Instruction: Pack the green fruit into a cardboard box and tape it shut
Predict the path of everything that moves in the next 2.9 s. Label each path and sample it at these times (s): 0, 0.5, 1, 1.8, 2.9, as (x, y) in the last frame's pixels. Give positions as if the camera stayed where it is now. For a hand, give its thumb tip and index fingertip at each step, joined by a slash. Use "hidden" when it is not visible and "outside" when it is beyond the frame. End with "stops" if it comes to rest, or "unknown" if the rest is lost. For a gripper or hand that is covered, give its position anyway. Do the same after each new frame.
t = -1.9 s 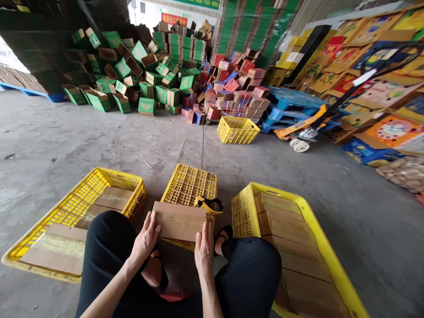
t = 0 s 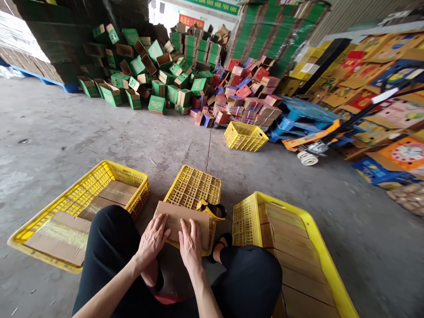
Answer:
left hand: (169, 230)/(169, 215) (168, 227)/(169, 214) (170, 235)/(172, 220) (189, 234)/(191, 224) (153, 221)/(156, 213)
right hand: (182, 231)/(181, 220) (182, 230)/(181, 219) (177, 233)/(173, 220) (201, 232)/(198, 221) (196, 228)/(198, 217)

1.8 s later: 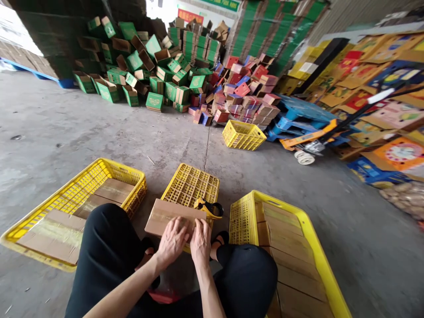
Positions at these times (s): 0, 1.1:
left hand: (186, 232)/(188, 221) (150, 219)/(153, 211)

